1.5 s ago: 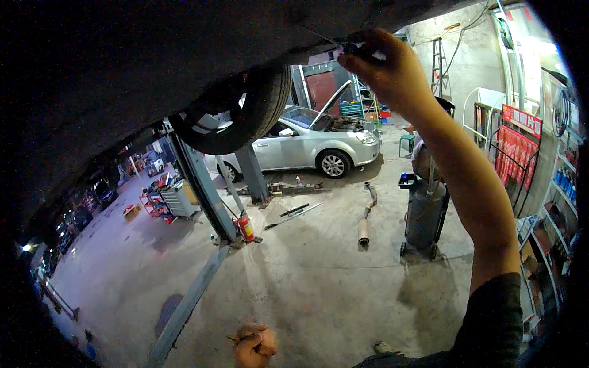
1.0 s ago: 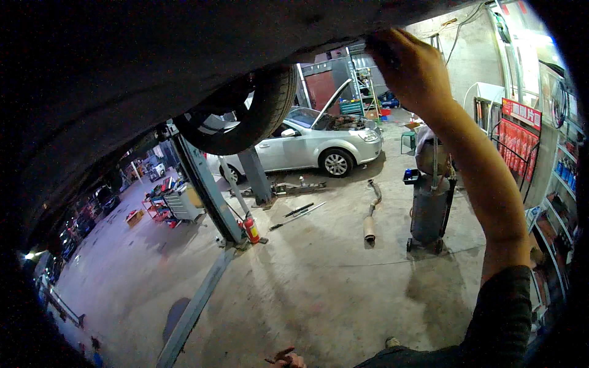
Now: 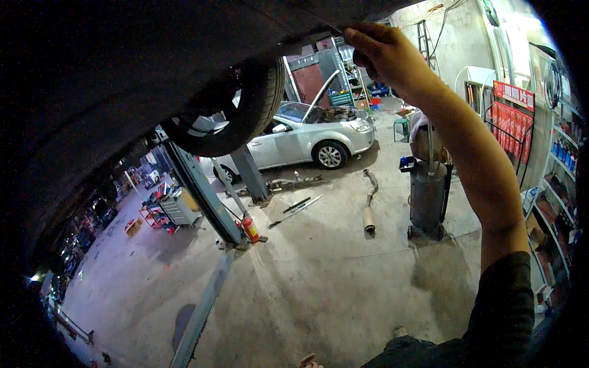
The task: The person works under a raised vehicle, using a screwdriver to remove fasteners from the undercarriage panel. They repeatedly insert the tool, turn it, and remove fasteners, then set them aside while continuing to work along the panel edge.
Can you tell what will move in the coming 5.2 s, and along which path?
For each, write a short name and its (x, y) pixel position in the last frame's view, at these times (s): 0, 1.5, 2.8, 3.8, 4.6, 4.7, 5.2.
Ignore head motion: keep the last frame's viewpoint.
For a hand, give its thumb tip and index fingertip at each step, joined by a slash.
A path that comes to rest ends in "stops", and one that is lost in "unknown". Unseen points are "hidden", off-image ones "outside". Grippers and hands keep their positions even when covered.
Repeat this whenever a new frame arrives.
green-handled screwdriver: (341, 32) (322, 258) (301, 65) (293, 46) (293, 49) (293, 47) (295, 55)
small rusty metal tool: hidden (315, 295) (268, 81) (263, 78) (277, 79) (282, 77) (275, 74)
left hand: (309, 361)/(310, 365) (312, 290)/(318, 287) (257, 70)/(276, 38) (247, 75)/(271, 37) (267, 66)/(281, 41) (279, 59)/(286, 42) (276, 60)/(278, 44)
right hand: (353, 36)/(348, 43) (327, 265)/(321, 259) (297, 63)/(299, 59) (288, 48)/(294, 44) (286, 47)/(292, 46) (283, 47)/(289, 46) (293, 51)/(297, 46)

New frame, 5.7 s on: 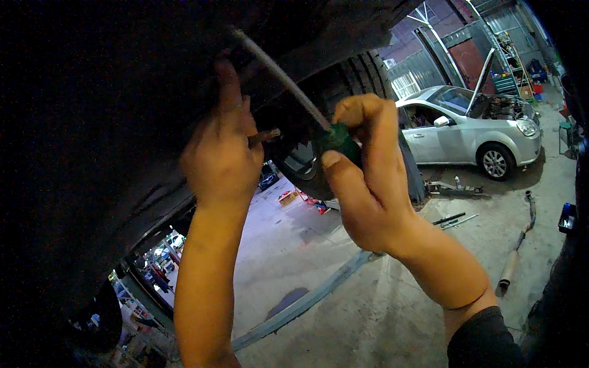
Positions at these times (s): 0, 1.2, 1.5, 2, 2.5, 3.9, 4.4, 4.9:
green-handled screwdriver: (326, 127) (314, 122) (307, 123) (314, 123) (315, 119) (299, 128) stops
small rusty metal tool: (261, 138) (268, 134) (268, 137) (271, 287) (313, 358) outside outside outside
left hand: (247, 114)/(231, 62) (247, 120)/(232, 61) (250, 128)/(231, 65) (267, 264)/(245, 238) (315, 352)/(308, 333) outside outside outside
right hand: (329, 154)/(347, 113) (329, 144)/(337, 120) (320, 149)/(340, 129) (317, 148)/(339, 142) (310, 143)/(339, 142) (300, 146)/(323, 147) (303, 146)/(322, 140) (303, 164)/(332, 136)

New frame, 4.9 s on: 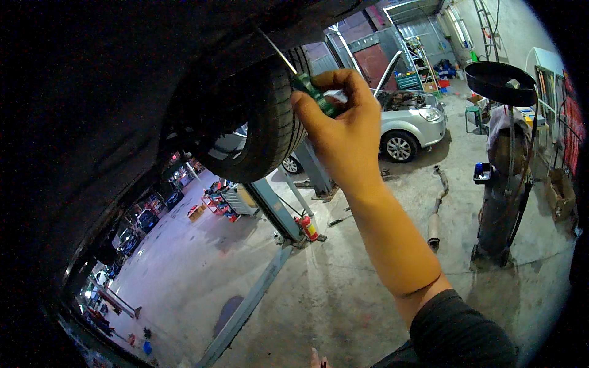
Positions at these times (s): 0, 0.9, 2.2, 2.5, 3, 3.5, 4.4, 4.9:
green-handled screwdriver: (296, 75) (295, 68) (293, 63) (287, 73) (289, 68) (287, 76) hidden hidden
left hand: (324, 359)/(313, 351) (321, 362)/(311, 352) (327, 361)/(320, 354) (326, 363)/(320, 355) (330, 363)/(319, 353) (330, 358)/(322, 347) (349, 327)/(349, 321) (331, 309)/(334, 304)
right hand: (299, 94)/(315, 81) (291, 84)/(306, 65) (294, 80)/(302, 66) (292, 82)/(301, 63) (287, 82)/(300, 73) (303, 66)/(266, 78) (350, 318)/(350, 314) (331, 306)/(331, 304)

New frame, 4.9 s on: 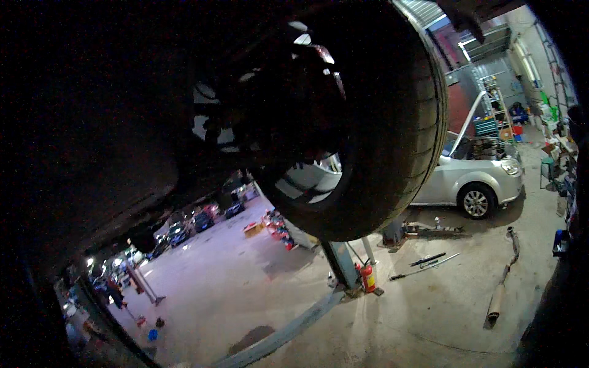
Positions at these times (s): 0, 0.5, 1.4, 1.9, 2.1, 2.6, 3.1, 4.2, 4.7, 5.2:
green-handled screwdriver: hidden hidden hidden (476, 269) (429, 229) (297, 125) (245, 48) (240, 6) outside (268, 7)
small rusty metal tool: hidden hidden (368, 358) (323, 270) (269, 152) (268, 122) (282, 122) hidden hidden hidden
left hand: outside outside/(362, 367) (382, 353)/(384, 360) (290, 192)/(313, 177) (197, 92)/(232, 84) (172, 54)/(218, 55) (230, 72)/(232, 64) (268, 100)/(235, 49) (268, 82)/(230, 29) (279, 74)/(240, 31)
right hand: outside outside (386, 364)/(391, 354) (417, 249)/(429, 239) (373, 148)/(368, 134) (303, 78)/(266, 60) (237, 45)/(208, 33) (237, 13)/outside outside (290, 7)/outside

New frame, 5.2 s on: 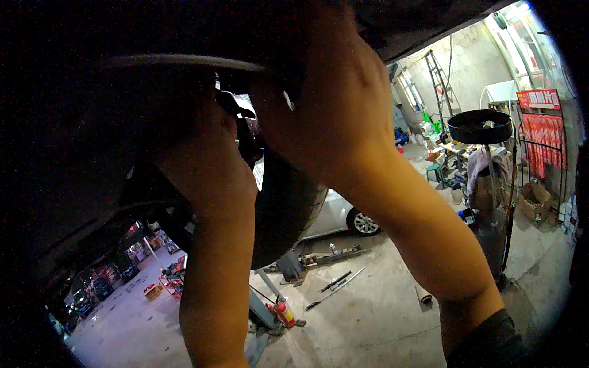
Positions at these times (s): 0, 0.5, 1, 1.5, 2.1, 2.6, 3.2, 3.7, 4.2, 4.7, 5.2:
green-handled screwdriver: (262, 69) (302, 136) (305, 140) (305, 142) (296, 149) (292, 148) (298, 147) (278, 160) (276, 162) (276, 162) (321, 134)
left hand: (220, 116)/(205, 74) (218, 106)/(183, 72) (223, 96)/(202, 71) (209, 83)/(196, 79) (215, 127)/(205, 76) (213, 106)/(182, 83) (204, 90)/(190, 84) (201, 89)/(198, 90) (197, 239)/(196, 223) (269, 363)/(276, 359) (289, 361)/(293, 354)
right hand: (271, 72)/(286, 24) (317, 164)/(321, 125) (317, 165)/(323, 125) (315, 165)/(326, 129) (303, 172)/(313, 143) (298, 171)/(307, 147) (300, 170)/(310, 148) (279, 180)/(292, 183) (276, 174)/(275, 199) (277, 171)/(283, 175) (324, 151)/(341, 145)

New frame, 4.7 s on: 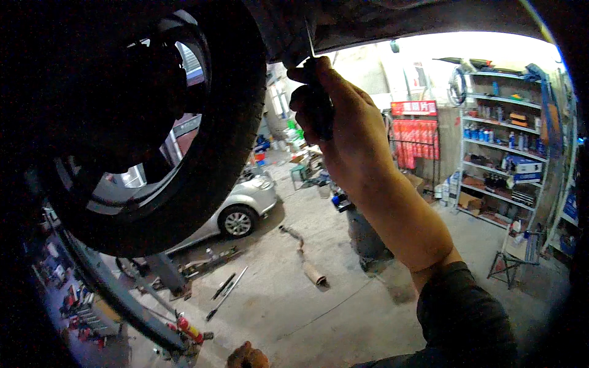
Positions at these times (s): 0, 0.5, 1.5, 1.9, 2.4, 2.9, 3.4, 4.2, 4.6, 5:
green-handled screwdriver: (313, 63) (336, 59) (352, 53) (360, 53) (364, 50) (351, 50) (362, 47) (365, 48) (348, 48) (346, 46)
left hand: (245, 348)/(248, 342) (246, 353)/(245, 345) (245, 352)/(251, 347) (247, 348)/(253, 343) (246, 352)/(251, 346) (253, 354)/(257, 349) (255, 356)/(258, 352) (253, 357)/(257, 353) (260, 356)/(263, 352) (268, 344)/(276, 344)
right hand: (318, 65)/(304, 76) (354, 60)/(337, 71) (347, 62)/(358, 66) (360, 66)/(372, 67) (361, 61)/(366, 65) (357, 63)/(352, 71) (365, 58)/(367, 51) (355, 58)/(369, 47) (341, 57)/(346, 51) (346, 46)/(339, 54)

